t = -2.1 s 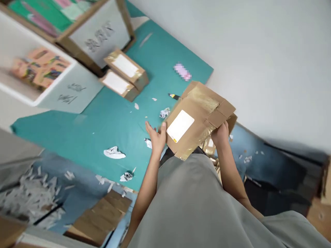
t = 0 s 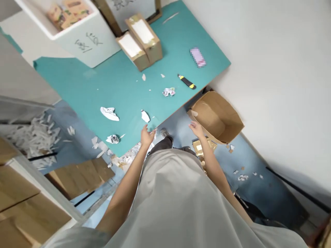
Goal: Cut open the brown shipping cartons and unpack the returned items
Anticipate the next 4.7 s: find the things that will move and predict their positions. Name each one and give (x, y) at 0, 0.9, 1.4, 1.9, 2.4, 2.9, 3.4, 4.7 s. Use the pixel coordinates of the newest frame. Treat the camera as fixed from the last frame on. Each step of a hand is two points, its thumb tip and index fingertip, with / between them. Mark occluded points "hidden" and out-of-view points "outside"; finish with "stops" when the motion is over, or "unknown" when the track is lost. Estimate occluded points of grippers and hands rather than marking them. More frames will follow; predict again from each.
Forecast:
long taped brown carton with white labels: (144, 37) (144, 37) (144, 37) (144, 37) (144, 37) (143, 36) (163, 40) (150, 100)
large white paper scrap: (110, 113) (110, 113) (102, 121) hidden hidden hidden hidden hidden
crumpled printed paper ball: (169, 92) (146, 104) (113, 124) hidden hidden hidden hidden hidden
small white paper scrap: (145, 116) (114, 135) hidden hidden hidden hidden hidden hidden
left hand: (156, 130)/(150, 124) (125, 134)/(119, 131) (116, 140)/(110, 136) unknown
right hand: (188, 125)/(189, 123) (148, 108)/(144, 101) (118, 127)/(108, 123) (110, 139)/(102, 138) (157, 91)/(159, 84) (141, 54)/(152, 43) (170, 60)/(174, 45) (163, 90)/(164, 96)

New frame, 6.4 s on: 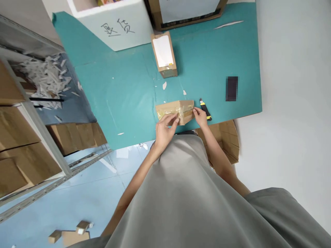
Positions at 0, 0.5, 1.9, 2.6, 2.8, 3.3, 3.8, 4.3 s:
long taped brown carton with white labels: (175, 112) (194, 105) (156, 119) stops
black and yellow utility knife: (205, 110) (205, 110) (179, 107) (152, 120) (151, 120) (182, 112) (186, 108) (180, 116)
left hand: (178, 118)/(178, 114) (202, 112)/(202, 106) (148, 122)/(144, 114) (152, 123)/(149, 114) (151, 123)/(149, 114) (148, 122)/(147, 114) (141, 122)/(140, 115) (143, 120)/(139, 115)
right hand: (192, 108)/(191, 108) (221, 94)/(222, 90) (176, 111)/(179, 108) (154, 121)/(160, 117) (155, 121)/(160, 116) (181, 113)/(187, 113) (180, 109)/(187, 113) (172, 114)/(177, 115)

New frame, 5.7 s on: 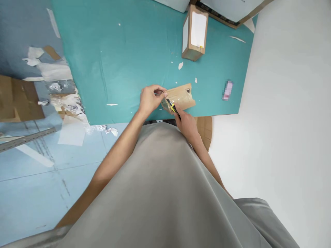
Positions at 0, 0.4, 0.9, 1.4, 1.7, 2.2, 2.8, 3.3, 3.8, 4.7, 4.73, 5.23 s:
long taped brown carton with white labels: (179, 99) (179, 99) (180, 101) (179, 100) (178, 100) (179, 100) (179, 98) (179, 96) (177, 96) (177, 99) (177, 99) (165, 100)
black and yellow utility knife: (174, 110) (174, 113) (177, 118) (195, 100) (191, 100) (192, 101) (191, 101) (197, 105) (192, 103) (196, 117) (196, 117) (183, 100)
left hand: (165, 94)/(166, 91) (166, 95)/(166, 93) (167, 95)/(166, 93) (168, 107)/(165, 91) (165, 102)/(166, 90) (171, 115)/(168, 103) (171, 111)/(163, 106) (189, 102)/(193, 94) (186, 103)/(189, 95) (181, 104)/(183, 98) (181, 104)/(182, 98) (168, 108)/(159, 97)
right hand: (175, 114)/(174, 102) (176, 119)/(174, 108) (181, 126)/(175, 114) (192, 103)/(194, 94) (190, 103)/(190, 95) (190, 103)/(190, 96) (189, 103)/(190, 96) (196, 107)/(197, 98) (193, 108)/(194, 96) (198, 119)/(192, 111) (198, 120)/(192, 112) (181, 93)/(177, 100)

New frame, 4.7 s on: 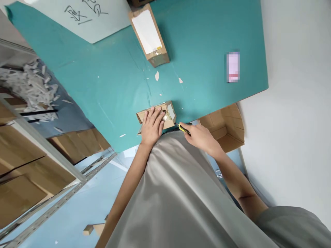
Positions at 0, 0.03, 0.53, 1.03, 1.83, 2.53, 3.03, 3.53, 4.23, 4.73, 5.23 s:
long taped brown carton with white labels: (157, 116) (157, 117) (148, 122) (158, 116) (158, 118) (161, 116) (155, 118) (168, 108) (170, 108) (169, 111) (170, 114)
black and yellow utility knife: (184, 129) (185, 128) (173, 109) (175, 103) (153, 121) (181, 109) (179, 109) (182, 94) (183, 96) (163, 126) (159, 124)
left hand: (163, 121)/(165, 112) (162, 121)/(165, 111) (145, 133)/(137, 125) (148, 124)/(143, 117) (149, 126)/(146, 118) (149, 123)/(146, 117) (138, 126)/(135, 122) (159, 118)/(154, 108) (159, 118)/(155, 102) (159, 120)/(156, 105) (161, 123)/(159, 108)
right hand: (185, 131)/(179, 122) (186, 131)/(179, 123) (165, 104)/(168, 110) (173, 107)/(176, 104) (157, 122)/(153, 119) (190, 109)/(187, 108) (168, 109)/(175, 112) (175, 102)/(180, 102) (176, 100)/(184, 97) (161, 133)/(165, 120) (160, 134)/(163, 122)

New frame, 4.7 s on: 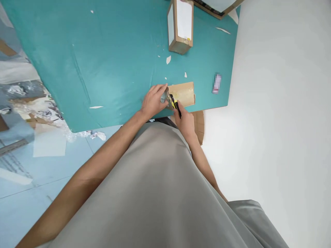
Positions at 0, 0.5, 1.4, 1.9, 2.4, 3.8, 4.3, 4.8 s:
long taped brown carton with white labels: (182, 95) (182, 97) (183, 100) (181, 102) (178, 100) (177, 98) (175, 99) (157, 103)
black and yellow utility knife: (175, 105) (173, 103) (174, 110) (200, 104) (194, 101) (191, 101) (203, 108) (198, 95)
left hand: (168, 101)/(170, 85) (169, 103)/(172, 89) (166, 104)/(171, 91) (166, 111)/(166, 101) (173, 112)/(164, 103) (188, 108)/(190, 95) (185, 113)/(184, 96) (151, 109)/(136, 95)
right hand: (176, 110)/(176, 101) (175, 111)/(174, 103) (177, 117)/(176, 112) (193, 105)/(194, 104) (188, 103)/(190, 100) (187, 109)/(191, 100) (200, 109)/(200, 105) unknown

